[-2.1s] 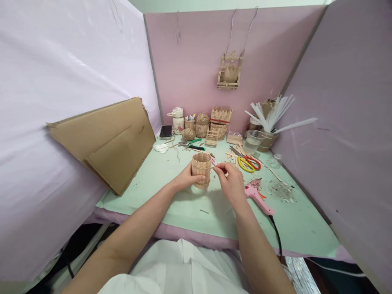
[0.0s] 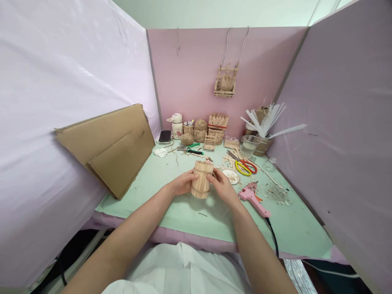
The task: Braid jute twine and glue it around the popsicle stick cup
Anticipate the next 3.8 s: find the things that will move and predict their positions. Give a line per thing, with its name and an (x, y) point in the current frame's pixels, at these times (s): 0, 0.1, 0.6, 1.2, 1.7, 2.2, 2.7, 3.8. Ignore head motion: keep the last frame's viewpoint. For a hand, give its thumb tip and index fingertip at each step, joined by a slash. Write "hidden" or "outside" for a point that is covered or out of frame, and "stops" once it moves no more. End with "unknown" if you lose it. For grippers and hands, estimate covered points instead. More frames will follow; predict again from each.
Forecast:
popsicle stick cup: (202, 180) (202, 179) (208, 172) (206, 173) (209, 172) (208, 172) (201, 170) (205, 176)
left hand: (199, 175)/(207, 169) (199, 176)/(206, 169) (210, 187)/(209, 165) (210, 186)/(204, 163) (207, 183)/(202, 163) (208, 184)/(202, 163) (207, 178)/(200, 163) (207, 182)/(205, 167)
right hand: (208, 174)/(205, 168) (208, 175)/(205, 168) (207, 176)/(214, 168) (203, 179)/(209, 169) (203, 175)/(212, 166) (205, 174)/(212, 166) (209, 174)/(209, 175) (218, 169)/(216, 171)

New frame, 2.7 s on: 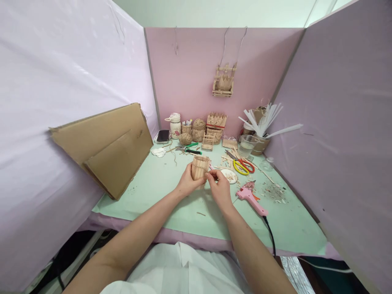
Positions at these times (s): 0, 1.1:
right hand: (208, 173)/(207, 174) (216, 169)/(215, 171)

